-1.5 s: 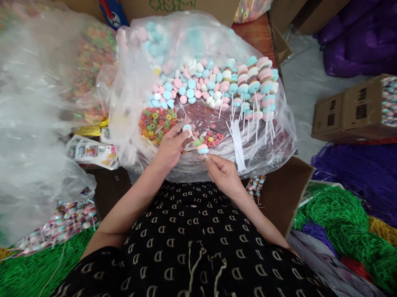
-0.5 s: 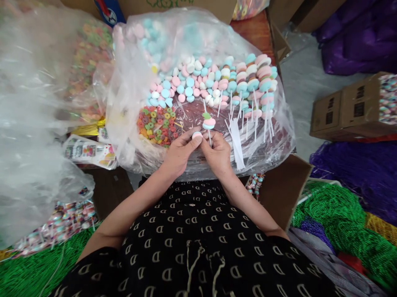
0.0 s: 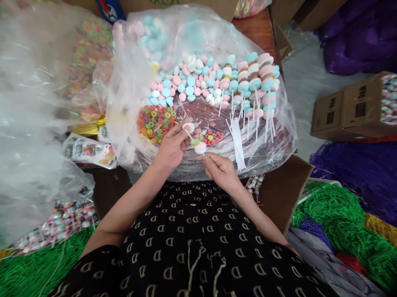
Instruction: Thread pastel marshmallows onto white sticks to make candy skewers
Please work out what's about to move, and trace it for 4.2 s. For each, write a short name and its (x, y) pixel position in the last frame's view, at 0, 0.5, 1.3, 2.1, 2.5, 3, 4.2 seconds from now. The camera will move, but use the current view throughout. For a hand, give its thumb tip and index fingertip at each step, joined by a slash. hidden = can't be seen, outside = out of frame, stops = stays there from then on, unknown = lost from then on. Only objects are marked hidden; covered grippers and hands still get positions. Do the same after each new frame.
marshmallow candy skewer: (200, 148) (203, 147) (200, 147) (201, 138) (198, 142) (203, 145) (203, 129)
pink marshmallow: (189, 128) (190, 128) (193, 133) (197, 128) (195, 131) hidden hidden
left hand: (192, 125)/(193, 122) (187, 122)/(191, 121) (194, 131)/(196, 127) (188, 123)/(194, 116) (194, 120)/(198, 128) (206, 128)/(204, 142) (176, 113)/(174, 121)
right hand: (202, 156)/(195, 162) (204, 156)/(198, 161) (199, 157)/(193, 162) (200, 147)/(194, 157) (197, 152)/(193, 158) (196, 151)/(201, 164) (202, 141)/(196, 144)

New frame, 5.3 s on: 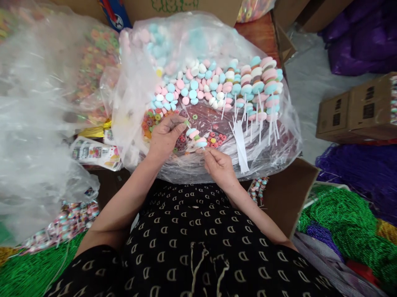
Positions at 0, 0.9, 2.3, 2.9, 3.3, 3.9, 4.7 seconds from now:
marshmallow candy skewer: (198, 139) (201, 141) (214, 133) (208, 136) (205, 136) (198, 135) (194, 135)
green gummy ring: (187, 123) (189, 124) (211, 120) (202, 124) (199, 123) hidden hidden
left hand: (187, 123)/(183, 121) (186, 128)/(188, 122) (192, 120)/(193, 122) (200, 119)/(199, 117) unknown
right hand: (201, 151)/(194, 155) (204, 153)/(199, 158) (216, 144)/(210, 153) (209, 147)/(206, 155) (206, 147)/(201, 156) (204, 155)/(198, 154) (198, 150)/(195, 158)

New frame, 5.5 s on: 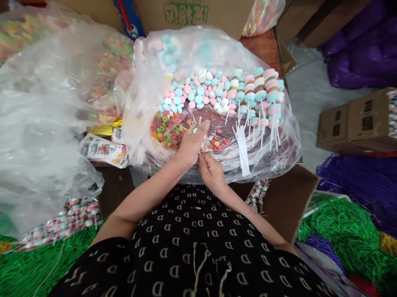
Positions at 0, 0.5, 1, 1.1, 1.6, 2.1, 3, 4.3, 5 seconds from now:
marshmallow candy skewer: (201, 142) (202, 139) (202, 139) (202, 138) (211, 132) (215, 132) (221, 126) (217, 114) (201, 141)
pink marshmallow: hidden hidden hidden hidden hidden hidden hidden (204, 135) (192, 124)
blue marshmallow: hidden hidden hidden hidden hidden hidden (192, 112) (200, 134) hidden
left hand: (209, 112)/(208, 128) (207, 112)/(208, 129) (220, 123)/(206, 128) (220, 124)/(210, 124) (182, 104)/(183, 107) (179, 99)/(182, 99) (200, 112)/(201, 111) (197, 126)/(205, 131) (191, 120)/(192, 116)
right hand: (199, 157)/(199, 164) (200, 156)/(203, 166) (201, 156)/(199, 162) (201, 154)/(199, 160) (211, 147)/(206, 154) (216, 148)/(210, 153) (214, 143)/(210, 143) (206, 133)/(209, 138) (208, 155)/(202, 162)

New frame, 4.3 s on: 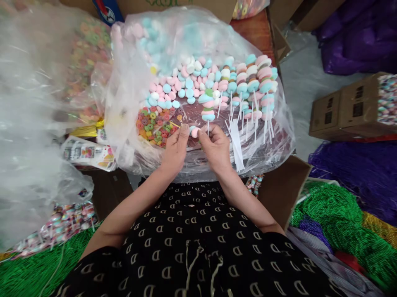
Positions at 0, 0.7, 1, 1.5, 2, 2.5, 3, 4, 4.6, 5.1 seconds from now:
marshmallow candy skewer: (208, 109) (192, 138) (193, 139) (193, 140) (192, 141) (192, 139) (190, 132) (186, 136) (190, 131) (195, 130)
pink marshmallow: (195, 132) (182, 120) (181, 120) (182, 122) (185, 124) (188, 126) hidden hidden hidden hidden
blue marshmallow: (190, 130) hidden hidden hidden hidden hidden (184, 115) (179, 120) (185, 116) hidden
left hand: (187, 123)/(197, 128) (180, 116)/(181, 112) (181, 115)/(183, 109) (187, 123)/(186, 116) (185, 123)/(188, 118) (186, 126)/(190, 120) (188, 123)/(195, 118) (195, 127)/(199, 124) (201, 133)/(198, 129) (185, 115)/(195, 119)
right hand: (197, 129)/(201, 134) (200, 153)/(195, 160) (200, 155)/(195, 161) (200, 156)/(196, 163) (197, 157)/(190, 161) (193, 154)/(187, 158) (198, 152)/(192, 160) (195, 155)/(190, 162) (194, 152)/(189, 159) (197, 150)/(191, 157)

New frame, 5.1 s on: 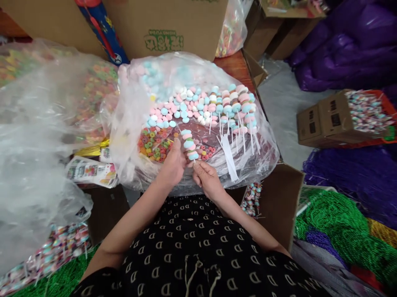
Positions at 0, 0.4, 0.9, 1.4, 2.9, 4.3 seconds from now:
marshmallow candy skewer: (190, 146) (187, 153) (202, 135) (236, 109) hidden hidden
left hand: (180, 134)/(189, 137) (184, 133)/(187, 136) (171, 124)/(173, 123) (178, 136)/(177, 133) (196, 154)/(197, 154) (167, 127)/(171, 125)
right hand: (192, 164)/(187, 171) (189, 167)/(184, 174) (210, 153)/(201, 149) (234, 116)/(236, 108) (199, 170)/(203, 175) (176, 123)/(178, 129)

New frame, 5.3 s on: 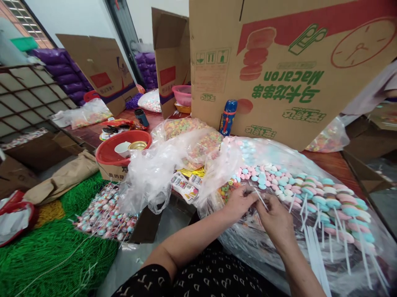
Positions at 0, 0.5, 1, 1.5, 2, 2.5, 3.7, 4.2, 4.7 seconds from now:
white stick: (262, 200) (257, 205) (251, 211) (243, 218) (259, 220) (272, 228) (270, 219) (267, 219) hidden
blue marshmallow: hidden hidden (246, 206) (236, 198) (239, 206) (249, 216) (241, 210) (245, 214) hidden
left hand: (265, 194)/(258, 195) (268, 212)/(262, 206) (249, 209)/(252, 211) (240, 203)/(239, 195) (246, 215)/(242, 201) (256, 222)/(253, 210) (251, 212)/(249, 212) (252, 214)/(257, 220) unknown

